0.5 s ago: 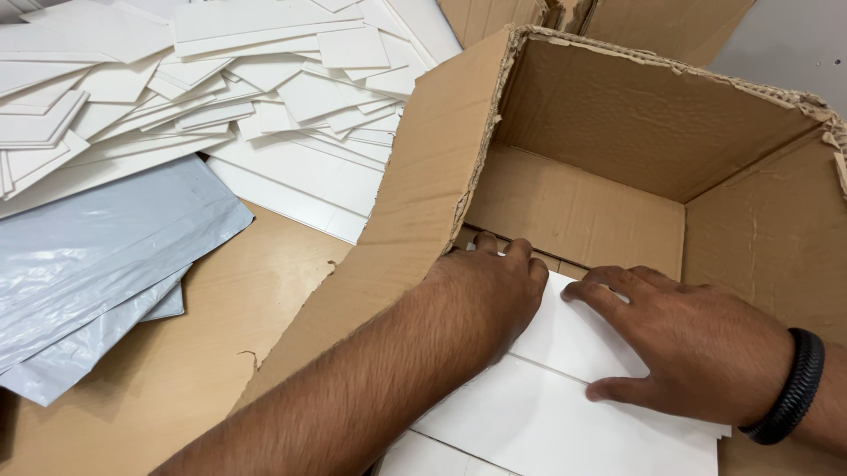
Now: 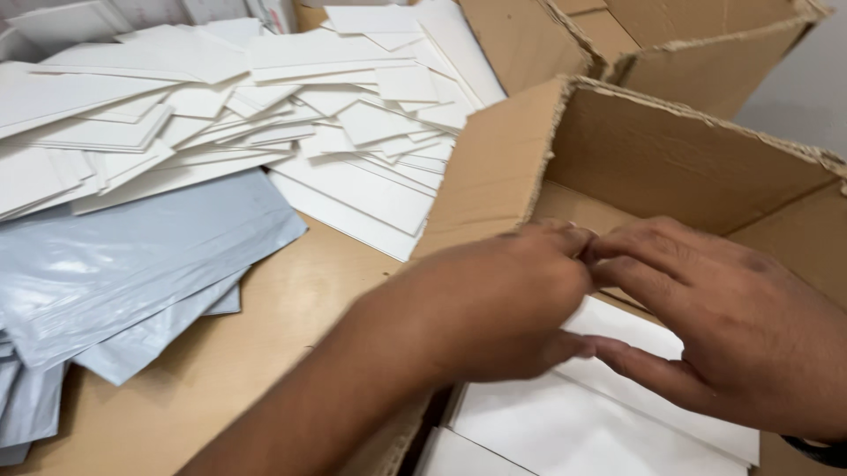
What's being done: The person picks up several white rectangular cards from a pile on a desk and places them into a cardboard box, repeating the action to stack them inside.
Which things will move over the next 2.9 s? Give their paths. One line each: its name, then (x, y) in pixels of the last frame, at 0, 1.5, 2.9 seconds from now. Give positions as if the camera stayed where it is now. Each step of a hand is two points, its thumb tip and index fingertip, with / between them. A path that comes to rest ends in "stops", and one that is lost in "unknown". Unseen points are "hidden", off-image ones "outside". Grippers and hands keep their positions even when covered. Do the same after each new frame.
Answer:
small bunch of white rectangular cards: hidden (324, 96) (220, 242)
left hand: (580, 351)/(578, 288) (274, 212)/(287, 198) (280, 232)/(221, 191)
right hand: (596, 348)/(592, 272) (337, 117)/(334, 103) (295, 181)/(297, 131)

